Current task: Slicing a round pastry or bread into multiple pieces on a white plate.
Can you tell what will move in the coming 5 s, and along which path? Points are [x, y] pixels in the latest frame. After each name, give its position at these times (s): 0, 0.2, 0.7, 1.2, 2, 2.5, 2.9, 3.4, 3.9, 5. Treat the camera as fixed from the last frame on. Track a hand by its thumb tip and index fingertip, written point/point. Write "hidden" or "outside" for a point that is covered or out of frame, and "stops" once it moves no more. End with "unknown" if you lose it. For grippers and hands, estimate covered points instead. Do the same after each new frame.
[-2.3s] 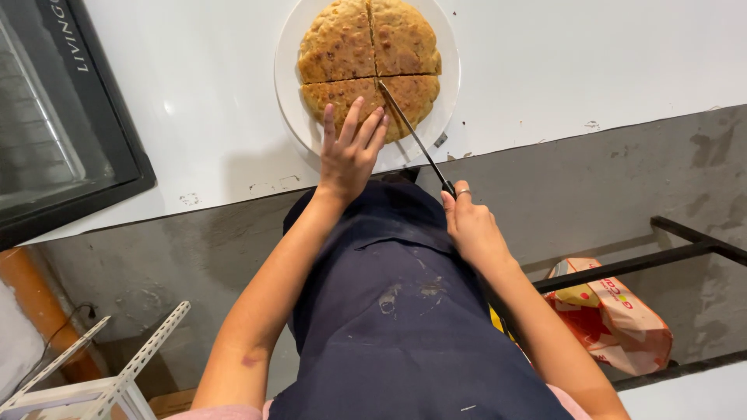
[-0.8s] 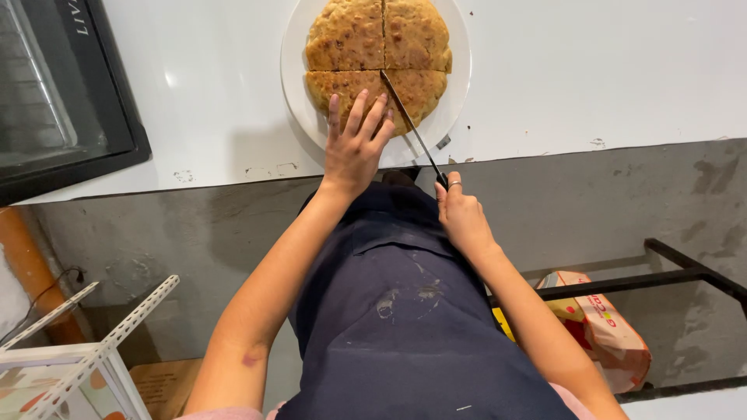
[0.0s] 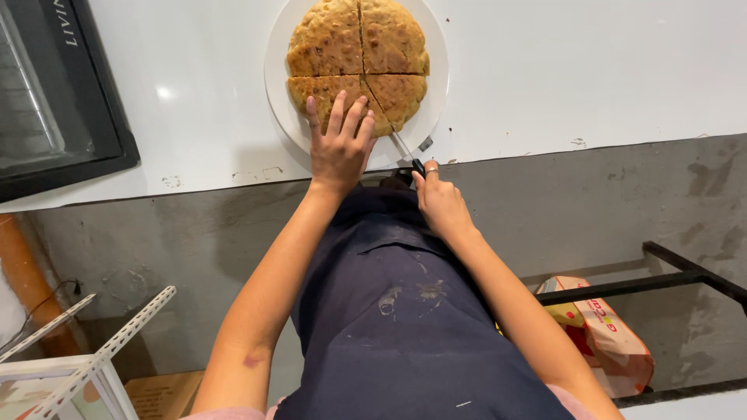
black-handled bread knife: [399, 142] [407, 152] [407, 149] [402, 144] [424, 166] [458, 165] [419, 119] [418, 125] [410, 128] [415, 113]
left hand: [377, 129]/[370, 115] [376, 135]/[370, 116] [377, 130]/[369, 114] [377, 129]/[368, 115] [376, 137]/[370, 118] [371, 135]/[367, 102] [377, 130]/[362, 104] [379, 132]/[371, 110] [381, 130]/[373, 112] [391, 122]/[375, 117]
right hand: [414, 177]/[425, 169] [428, 200]/[436, 193] [430, 197]/[442, 187] [424, 185]/[435, 175] [458, 222]/[470, 208] [493, 203]/[503, 205] [457, 148]/[472, 155] [455, 157]/[469, 159] [444, 163]/[464, 164] [452, 148]/[467, 142]

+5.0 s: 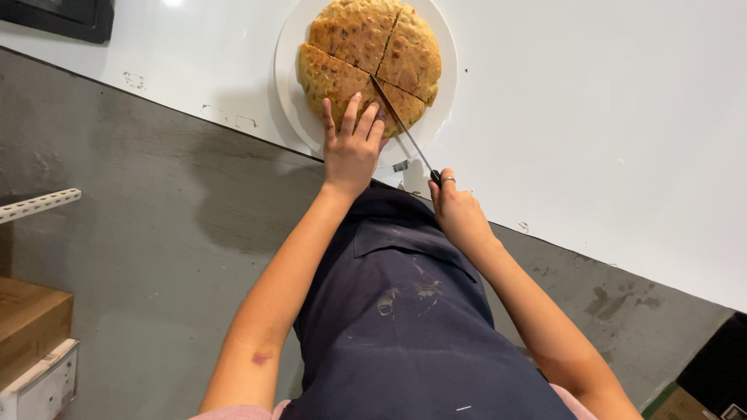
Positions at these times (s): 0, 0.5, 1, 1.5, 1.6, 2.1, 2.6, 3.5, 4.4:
black-handled bread knife: [412, 140] [417, 149] [413, 142] [411, 141] [413, 147] [409, 143] [406, 142] [422, 163] [433, 172]
right hand: [430, 185]/[442, 186] [436, 195]/[447, 194] [433, 187]/[444, 188] [430, 187]/[441, 185] [432, 194]/[443, 192] [430, 186]/[442, 185] [422, 178]/[435, 174] [452, 224]/[450, 189] [464, 234]/[457, 200]

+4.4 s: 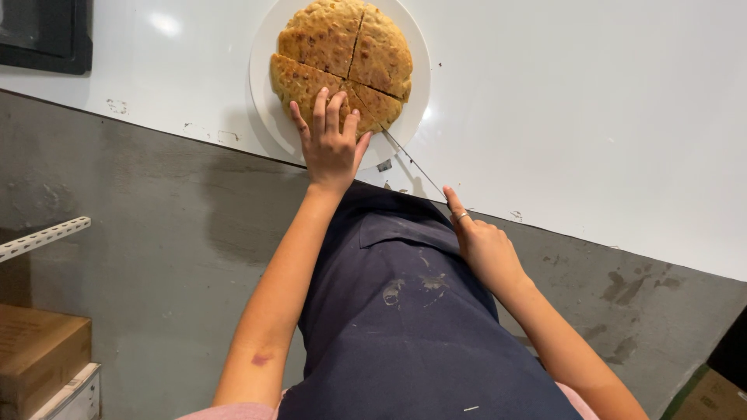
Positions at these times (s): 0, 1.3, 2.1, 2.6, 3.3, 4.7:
black-handled bread knife: [418, 167] [395, 146] [394, 153] [394, 149] [411, 162] outside
round white plate: [340, 76] [340, 76] [340, 76] [340, 76] [340, 76] [350, 62]
round golden bread: [342, 71] [342, 71] [342, 71] [342, 71] [342, 71] [353, 55]
left hand: [367, 132]/[354, 114] [369, 130]/[356, 117] [368, 134]/[355, 119] [370, 133]/[357, 114] [370, 135]/[356, 115] [373, 159]/[379, 157]
right hand: [454, 226]/[444, 193] [418, 196]/[415, 157] [419, 210]/[403, 161] [420, 192]/[401, 153] [445, 213]/[425, 175] [472, 28]/[476, 25]

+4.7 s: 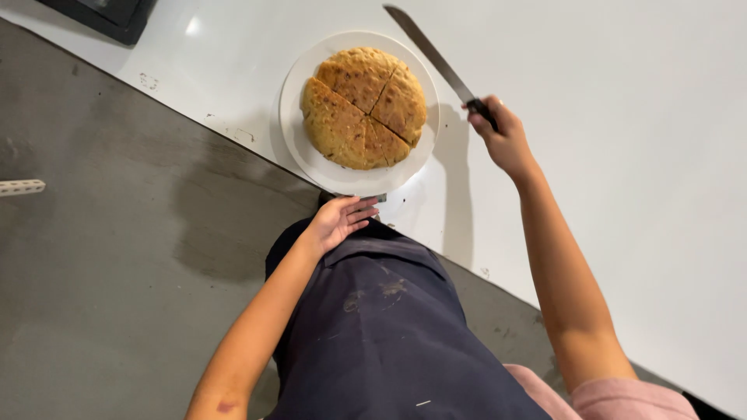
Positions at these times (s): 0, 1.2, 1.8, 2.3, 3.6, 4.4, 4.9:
black-handled bread knife: [445, 70] [340, 33] [406, 82] [377, 175] [352, 192] [347, 188] [346, 185]
round white plate: [360, 113] [347, 114] [358, 117] [320, 115] stops
round golden bread: [364, 108] [351, 109] [363, 118] [326, 115] stops
left hand: [360, 198]/[365, 198] [336, 199]/[342, 201] [297, 148]/[295, 161] [312, 167]/[315, 153] [319, 174]/[329, 155] stops
right hand: [465, 115]/[468, 113] [392, 51]/[396, 51] [431, 123]/[432, 125] [393, 233]/[394, 208] [356, 243]/[363, 230] [351, 244]/[364, 237] [347, 243]/[358, 236]

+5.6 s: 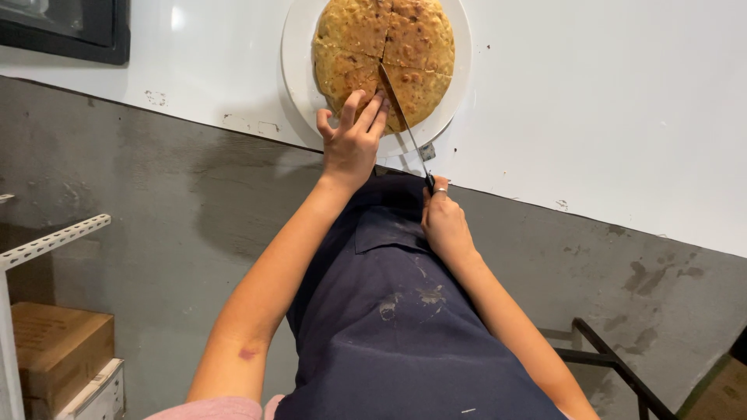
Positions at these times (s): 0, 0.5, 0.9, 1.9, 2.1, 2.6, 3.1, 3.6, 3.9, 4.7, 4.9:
black-handled bread knife: [412, 136] [410, 139] [406, 131] [406, 132] [405, 133] [408, 141] [405, 136] [403, 141] [404, 145] [414, 162] [414, 161]
left hand: [373, 124]/[385, 108] [366, 123]/[383, 108] [374, 124]/[383, 108] [384, 127]/[383, 108] [385, 125]/[383, 107] [385, 130]/[382, 106] [387, 132]/[383, 105] [395, 129]/[383, 95] [390, 129]/[379, 100] [392, 135]/[380, 106] [393, 140]/[381, 107]
right hand: [425, 194]/[436, 189] [427, 199]/[438, 186] [421, 190]/[428, 183] [420, 190]/[429, 184] [416, 188]/[425, 189] [420, 200]/[429, 203] [415, 187]/[429, 177] [410, 177]/[422, 176] [416, 191]/[422, 167] [436, 215]/[446, 206] [434, 213]/[444, 205]

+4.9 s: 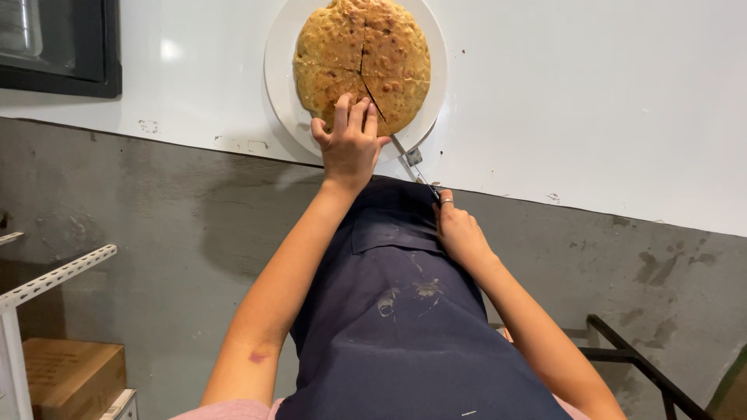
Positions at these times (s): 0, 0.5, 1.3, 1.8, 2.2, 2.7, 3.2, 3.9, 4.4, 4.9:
black-handled bread knife: [410, 161] [414, 169] [409, 164] [419, 171] [464, 193] [422, 106] [419, 105] [415, 110] [419, 111] [409, 103]
left hand: [387, 141]/[372, 110] [384, 139]/[371, 112] [379, 138]/[370, 110] [382, 137]/[371, 108] [376, 134]/[378, 105] [374, 122]/[370, 101] [384, 117]/[374, 98] [388, 119]/[377, 114] [368, 115]/[374, 113] [365, 114]/[373, 108]
right hand: [433, 210]/[443, 202] [444, 226]/[453, 218] [438, 219]/[448, 210] [454, 234]/[466, 221] [502, 239]/[505, 234] [461, 146]/[464, 141] [460, 142]/[470, 137] [452, 149]/[465, 143] [456, 151]/[468, 144] [447, 140]/[459, 135]

